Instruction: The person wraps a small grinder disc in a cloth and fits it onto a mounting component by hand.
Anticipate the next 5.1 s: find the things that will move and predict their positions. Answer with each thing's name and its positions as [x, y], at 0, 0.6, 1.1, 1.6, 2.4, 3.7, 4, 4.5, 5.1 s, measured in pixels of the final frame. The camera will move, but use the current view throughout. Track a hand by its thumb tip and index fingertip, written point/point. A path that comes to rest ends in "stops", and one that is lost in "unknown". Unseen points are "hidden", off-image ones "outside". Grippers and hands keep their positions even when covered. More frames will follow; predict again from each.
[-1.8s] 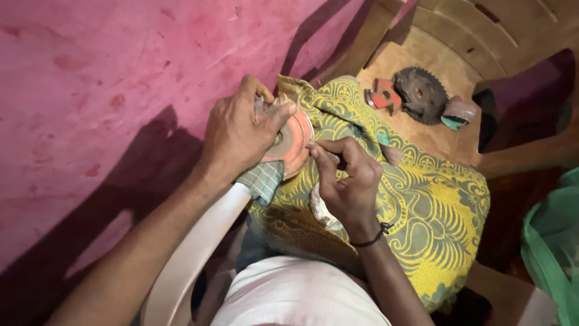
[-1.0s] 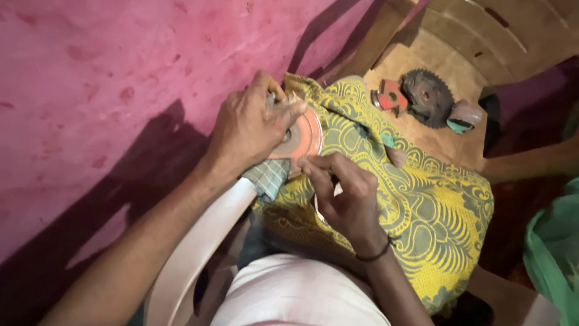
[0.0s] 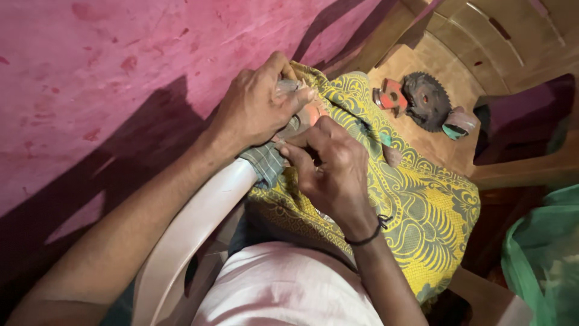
small brown abrasive piece: [276, 142] hidden hidden hidden [285, 155] [284, 158] [318, 147] [287, 161] hidden
left hand: [309, 94]/[287, 81] [309, 93]/[284, 76] [307, 88]/[282, 68] [309, 89]/[283, 70] [308, 91]/[284, 72] [311, 91]/[288, 74] stops
right hand: [290, 154]/[295, 149] [279, 164]/[283, 155] [284, 154]/[292, 151] [278, 156]/[284, 151] [294, 161]/[299, 157] [297, 165]/[298, 156] [325, 151]/[330, 146] [297, 157]/[299, 150] [287, 153]/[290, 147]

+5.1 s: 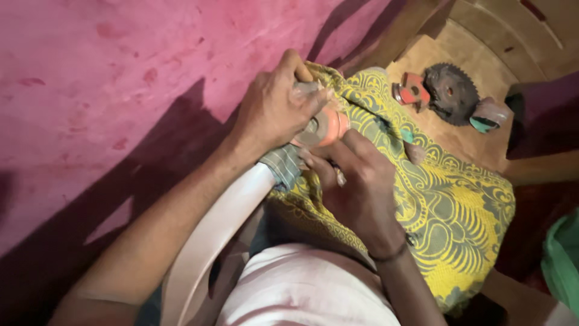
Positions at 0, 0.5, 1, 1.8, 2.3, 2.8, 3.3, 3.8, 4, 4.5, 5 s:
small brown abrasive piece: hidden hidden hidden [308, 162] [297, 143] [312, 161] [306, 154] [312, 157] [309, 156] [308, 158] hidden
right hand: [307, 154]/[309, 148] [308, 158]/[309, 146] [309, 154]/[310, 144] [310, 157]/[314, 151] [309, 160]/[314, 157] [320, 147]/[316, 136] [315, 150]/[316, 145] [323, 153]/[318, 143] [314, 151]/[314, 144] [314, 153]/[314, 144] [314, 156]/[320, 152]

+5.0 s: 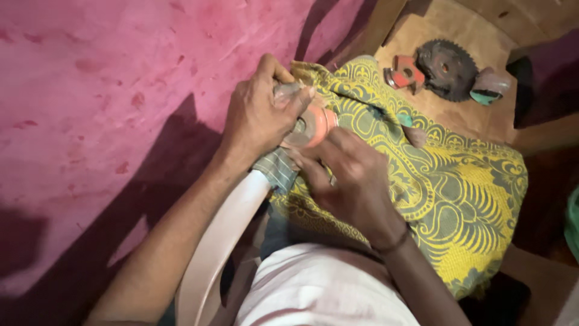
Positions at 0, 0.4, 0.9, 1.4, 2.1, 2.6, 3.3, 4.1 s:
orange round cutter disc: [308, 125] [310, 128] [309, 127] [309, 128] [303, 121] [292, 123] [288, 123] [237, 117]
small brown abrasive piece: hidden hidden hidden [303, 165] [365, 139] [362, 147] [359, 146] [364, 137]
left hand: [312, 90]/[287, 77] [311, 91]/[287, 78] [311, 94]/[288, 82] [311, 89]/[289, 77] [291, 79]/[288, 76] [256, 87]/[258, 94] [271, 83]/[275, 106] [204, 81]/[223, 93]
right hand: [301, 160]/[305, 156] [301, 163]/[303, 155] [301, 161]/[306, 156] [307, 153]/[315, 147] [373, 138]/[364, 139] [368, 139]/[363, 137] [365, 138]/[358, 135] [370, 132]/[364, 130]

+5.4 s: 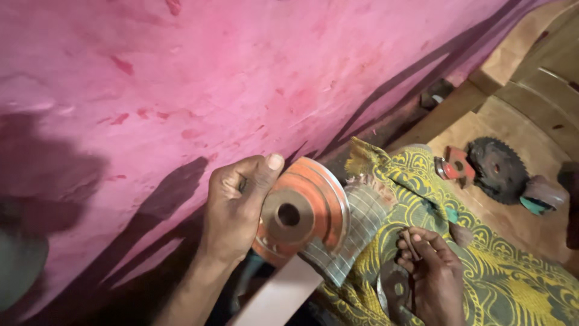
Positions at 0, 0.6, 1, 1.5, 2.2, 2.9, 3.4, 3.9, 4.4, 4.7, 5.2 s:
orange round cutter disc: [299, 210] [356, 217] [370, 224] [385, 228] [381, 225] [382, 224] [382, 224] [383, 225] [380, 223] [380, 224] [387, 223]
small brown abrasive piece: [409, 241] [418, 235] [414, 247] [427, 253] [425, 245] [408, 237] [399, 238] [403, 221] [398, 223] [394, 226] [398, 222]
left hand: [276, 159]/[269, 200] [348, 177]/[331, 202] [372, 193]/[359, 190] [400, 221]/[394, 189] [395, 213]/[388, 192] [395, 212]/[387, 189] [397, 213]/[387, 189] [396, 212]/[387, 190] [395, 212]/[382, 188] [396, 213]/[384, 189] [402, 211]/[388, 187]
right hand: [419, 236]/[413, 231] [427, 239]/[416, 229] [421, 252]/[411, 240] [417, 251]/[417, 242] [411, 242]/[415, 235] [408, 240]/[403, 232] [403, 252]/[391, 236] [404, 233]/[400, 232] [399, 240]/[393, 235] [393, 244]/[390, 240] [396, 236]/[395, 235]

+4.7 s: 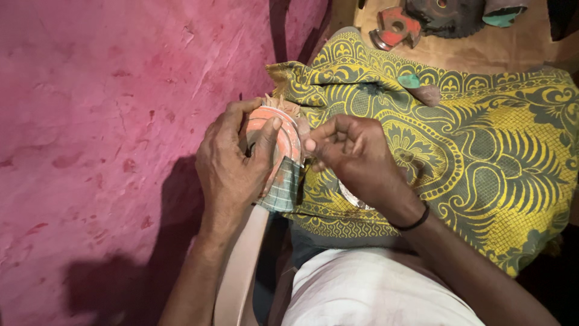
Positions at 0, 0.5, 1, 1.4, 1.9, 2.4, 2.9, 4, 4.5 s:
small brown abrasive piece: [304, 130] [306, 123] [299, 114] [302, 113] [307, 133] [297, 111] [304, 126] [265, 99] [252, 99]
left hand: [277, 121]/[257, 105] [276, 116]/[254, 101] [276, 119]/[255, 105] [277, 119]/[254, 106] [276, 121]/[256, 105] [275, 122]/[254, 106] [279, 119]/[245, 102] [281, 124]/[250, 114] [278, 124]/[237, 95]
right hand: [312, 147]/[310, 145] [312, 137]/[312, 137] [307, 134]/[307, 135] [313, 132]/[310, 135] [312, 133]/[311, 136] [306, 132]/[308, 133] [310, 134]/[311, 137] [289, 105]/[298, 110] [262, 104]/[272, 103]

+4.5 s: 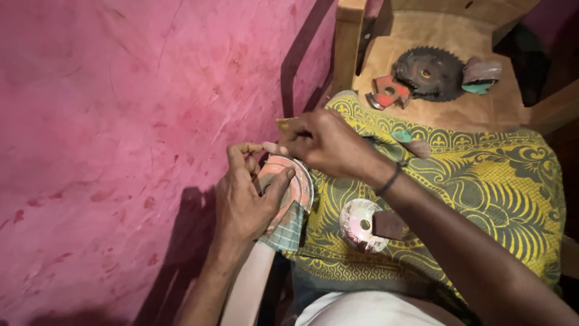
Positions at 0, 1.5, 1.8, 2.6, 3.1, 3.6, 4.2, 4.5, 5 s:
small brown abrasive piece: [271, 147] [265, 146] [271, 145] [263, 152] [267, 150] [275, 151] [295, 159] [276, 150] [278, 149]
left hand: [293, 167]/[260, 143] [292, 168]/[256, 129] [293, 168]/[252, 133] [286, 171]/[250, 130] [291, 171]/[247, 133] [287, 172]/[244, 138] [291, 173]/[250, 139] [292, 171]/[246, 137] [289, 171]/[244, 137]
right hand: [279, 151]/[287, 150] [279, 147]/[287, 140] [280, 150]/[284, 146] [277, 145]/[274, 143] [276, 150]/[282, 147] [284, 153]/[283, 145] [305, 160]/[304, 158] [284, 152]/[287, 146] [293, 156]/[292, 148]

